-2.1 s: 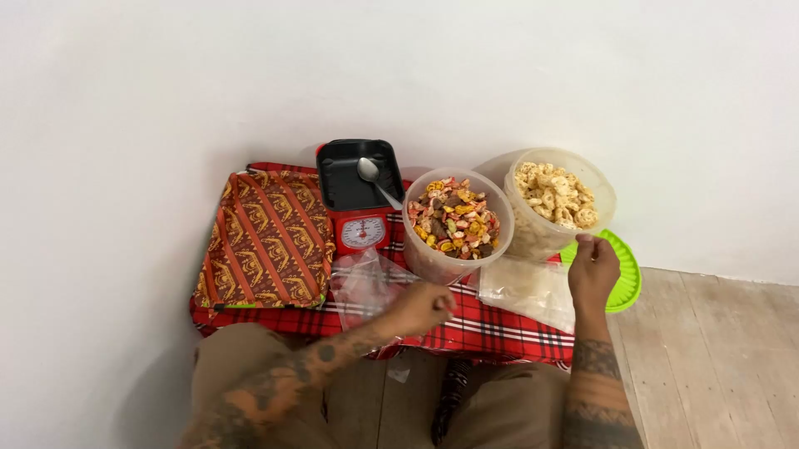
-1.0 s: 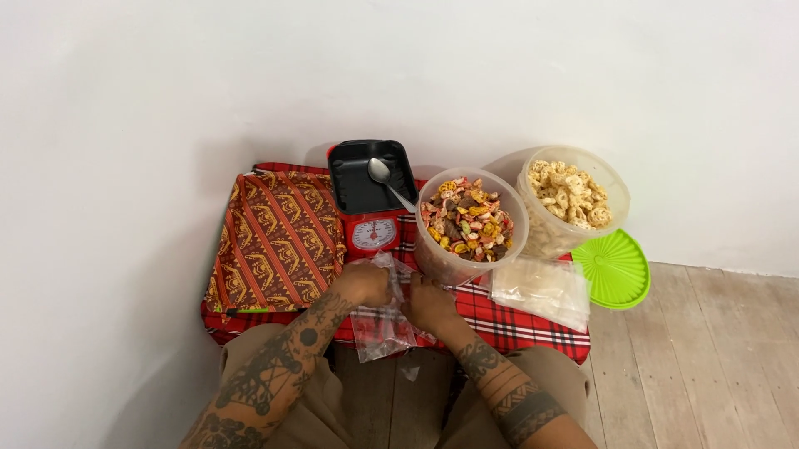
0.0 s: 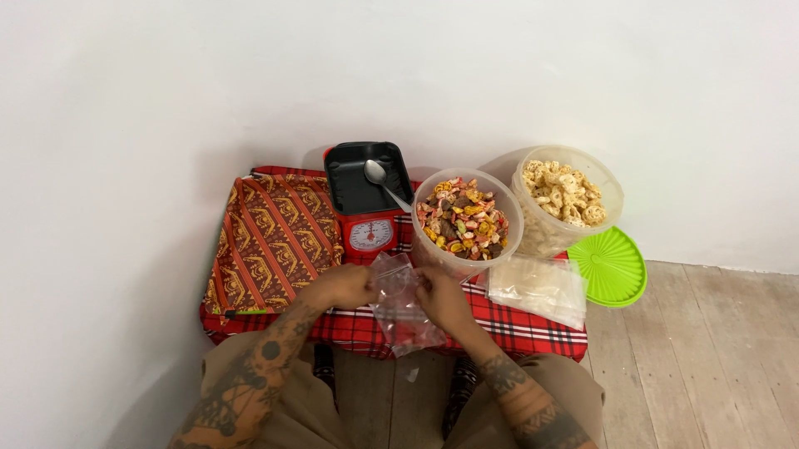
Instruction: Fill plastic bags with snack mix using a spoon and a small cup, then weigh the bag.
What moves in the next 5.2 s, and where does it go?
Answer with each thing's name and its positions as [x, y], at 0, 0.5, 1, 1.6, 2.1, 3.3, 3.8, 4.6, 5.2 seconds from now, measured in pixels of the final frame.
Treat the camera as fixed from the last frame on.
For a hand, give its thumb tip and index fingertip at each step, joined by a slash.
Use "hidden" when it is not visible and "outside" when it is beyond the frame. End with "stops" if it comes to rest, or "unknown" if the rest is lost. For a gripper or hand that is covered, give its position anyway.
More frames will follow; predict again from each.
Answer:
clear plastic zip bag: [407, 312] [437, 296] [567, 276] [550, 278] [544, 277] [540, 282] hidden hidden hidden
clear plastic zip bag: [399, 297] [396, 286] [421, 300] [418, 299] [419, 299] [427, 292] [527, 295] [539, 285] [534, 282]
left hand: [377, 304]/[370, 300] [386, 303]/[383, 287] [405, 306]/[403, 288] [385, 320]/[398, 271] [383, 306]/[398, 270] [398, 279]/[400, 274] [409, 279]/[409, 243] [424, 282]/[426, 250] [436, 298]/[442, 265]
right hand: [417, 287]/[411, 274] [470, 281]/[466, 273] [594, 289]/[593, 286] [557, 301]/[563, 302] [555, 295]/[556, 300] [454, 304]/[453, 289] [580, 267]/[572, 267] [581, 273]/[584, 279] [519, 277]/[553, 262]

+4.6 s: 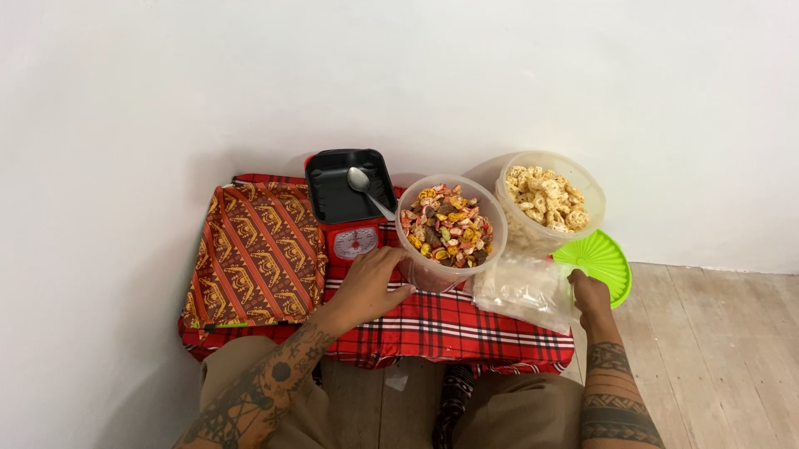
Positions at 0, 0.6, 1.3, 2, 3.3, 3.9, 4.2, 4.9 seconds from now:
left hand: [408, 290]/[410, 257] [421, 306]/[426, 272] [464, 322]/[469, 287] [399, 305]/[403, 294] [403, 250]/[407, 257] [395, 254]/[396, 252] [404, 259]/[406, 256] [407, 263]/[409, 259]
right hand: [567, 277]/[570, 283] [504, 282]/[539, 267] [488, 288]/[527, 275] [545, 275]/[546, 276] [451, 267]/[440, 264] [580, 257]/[589, 261] [565, 290]/[580, 296] [575, 278]/[574, 273]

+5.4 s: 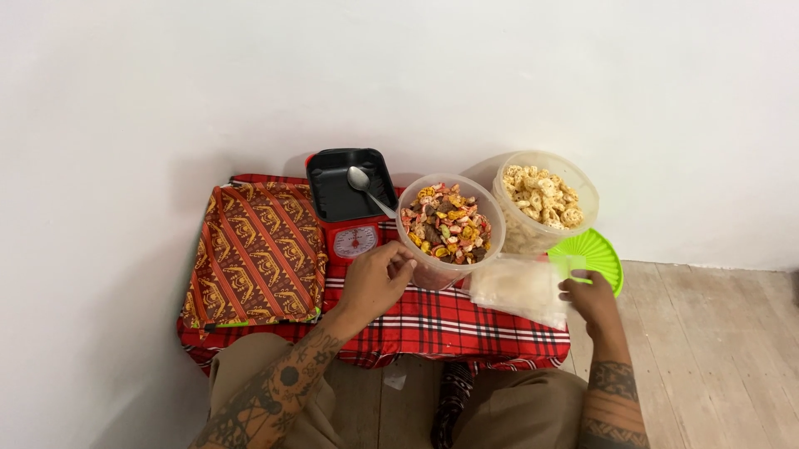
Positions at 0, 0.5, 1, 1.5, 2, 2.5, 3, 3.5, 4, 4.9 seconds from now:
clear plastic zip bag: [524, 284] [450, 335] [369, 302] [318, 269] [305, 265] [370, 289] [378, 269] [402, 256] [393, 247] [367, 249]
left hand: [413, 268]/[414, 260] [446, 368]/[440, 278] [426, 333]/[402, 244] [360, 265]/[303, 202] [332, 265]/[278, 201] [401, 319]/[374, 240] [408, 264]/[393, 227] [422, 236]/[410, 201] [365, 222]/[366, 209] [397, 276]/[332, 201]
right hand: [562, 286]/[574, 274] [491, 331]/[487, 322] [432, 282]/[418, 276] [399, 357]/[392, 356] [489, 306]/[493, 284] [382, 320]/[390, 237] [413, 236]/[394, 225] [414, 226]/[412, 221] [429, 223]/[427, 219] [388, 261]/[390, 252]

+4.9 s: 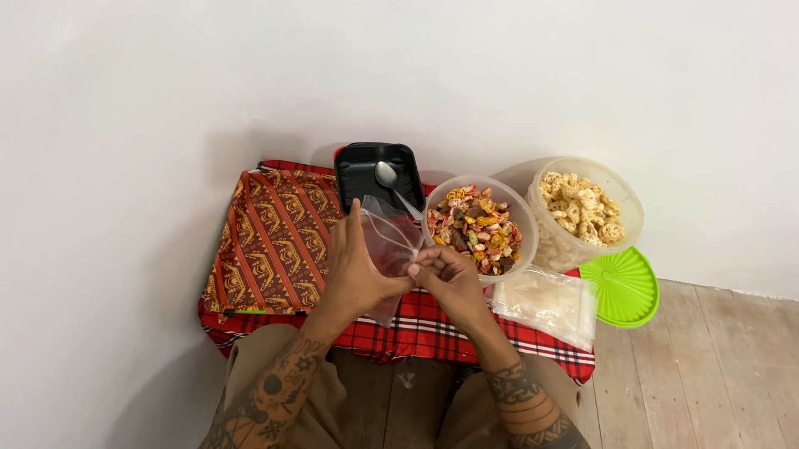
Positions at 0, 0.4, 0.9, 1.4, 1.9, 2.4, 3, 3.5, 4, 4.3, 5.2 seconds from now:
clear plastic zip bag: [388, 258] [401, 276] [413, 283] [416, 279] [348, 236] [365, 235] [399, 250] [400, 260] [406, 264] [409, 264] [392, 252]
metal spoon: [396, 188] [396, 188] [396, 188] [396, 188] [396, 188] [412, 198] [478, 219] [428, 253] [433, 253] [431, 247] [434, 238]
left hand: [417, 285]/[355, 201] [427, 306]/[399, 221] [434, 318]/[422, 235] [432, 315]/[410, 225] [378, 241]/[325, 188] [396, 267]/[348, 186] [414, 292]/[390, 208] [410, 294]/[405, 218] [408, 293]/[412, 225] [430, 301]/[409, 223] [423, 277]/[398, 221]
right hand: [408, 267]/[411, 258] [403, 288]/[416, 226] [413, 303]/[420, 227] [413, 311]/[418, 234] [415, 233]/[436, 214] [443, 206]/[442, 206] [550, 213]/[549, 217] [441, 251]/[435, 244] [451, 245]/[445, 244] [448, 242]/[442, 240] [483, 226]/[476, 224]

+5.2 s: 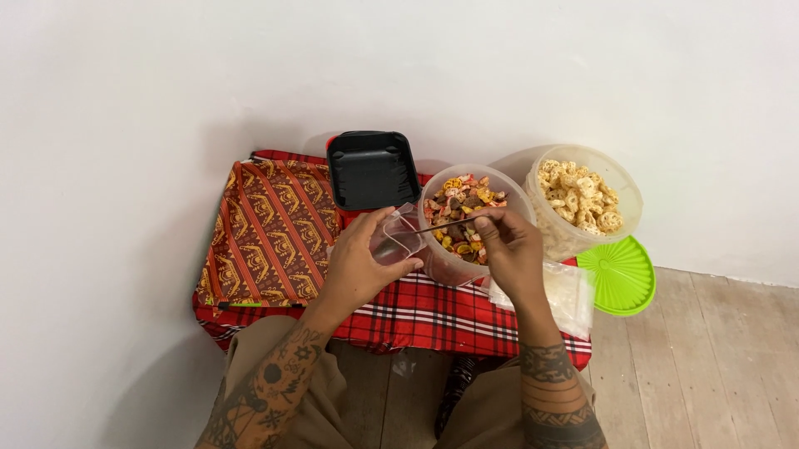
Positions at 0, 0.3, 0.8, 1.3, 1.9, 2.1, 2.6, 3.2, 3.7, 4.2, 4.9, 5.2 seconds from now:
clear plastic zip bag: [388, 243] [386, 243] [376, 236] [379, 243] [372, 252] [370, 254] [385, 256] [399, 244] stops
metal spoon: [431, 228] [450, 218] [539, 226] [504, 237] [525, 232] [535, 226] [510, 217] [515, 209] [513, 208] [519, 216] stops
left hand: [419, 268]/[393, 211] [419, 263]/[394, 212] [408, 248]/[377, 202] [414, 265]/[378, 208] [402, 283]/[369, 216] [399, 279]/[367, 223] [412, 242]/[405, 211] [436, 252]/[418, 210] [427, 270]/[410, 208] stops
right hand: [480, 216]/[474, 214] [507, 208]/[502, 204] [592, 208]/[589, 203] [533, 215]/[533, 206] [553, 222]/[548, 220] [563, 220]/[559, 220] [517, 204]/[517, 206] [541, 192]/[529, 196] [540, 192]/[529, 196] [555, 204]/[544, 204] stops

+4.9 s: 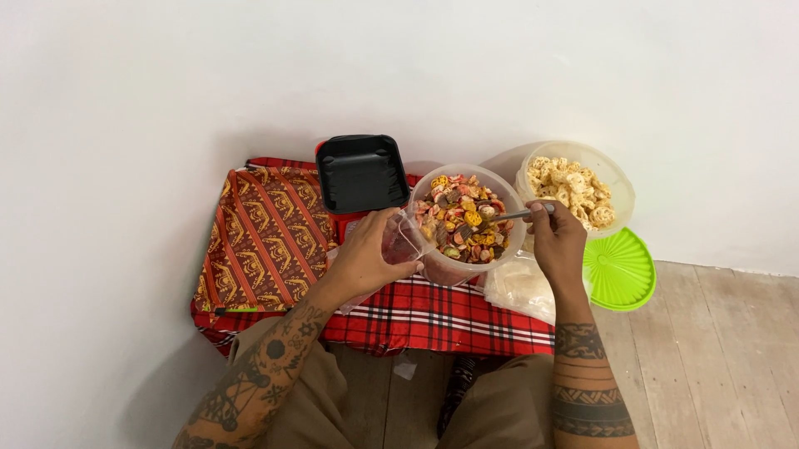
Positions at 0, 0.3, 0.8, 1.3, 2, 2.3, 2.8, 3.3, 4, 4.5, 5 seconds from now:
metal spoon: [507, 216] [507, 215] [518, 212] [513, 208] [434, 227] [434, 235] [430, 238] [425, 240] [517, 207] [506, 214] [495, 220]
left hand: [417, 275]/[398, 213] [415, 275]/[397, 214] [419, 278]/[403, 214] [429, 286]/[413, 220] [414, 272]/[407, 214] [413, 275]/[409, 215] [412, 282]/[412, 219] [409, 285]/[415, 221] [403, 270]/[399, 212] stops
right hand: [539, 204]/[529, 204] [542, 204]/[532, 203] [555, 200]/[545, 202] [558, 194]/[548, 196] [464, 221]/[457, 219] [448, 235]/[443, 229] [448, 234]/[444, 232] [439, 239]/[437, 234] [570, 194]/[563, 188] [541, 201]/[535, 197] [531, 208]/[525, 204]

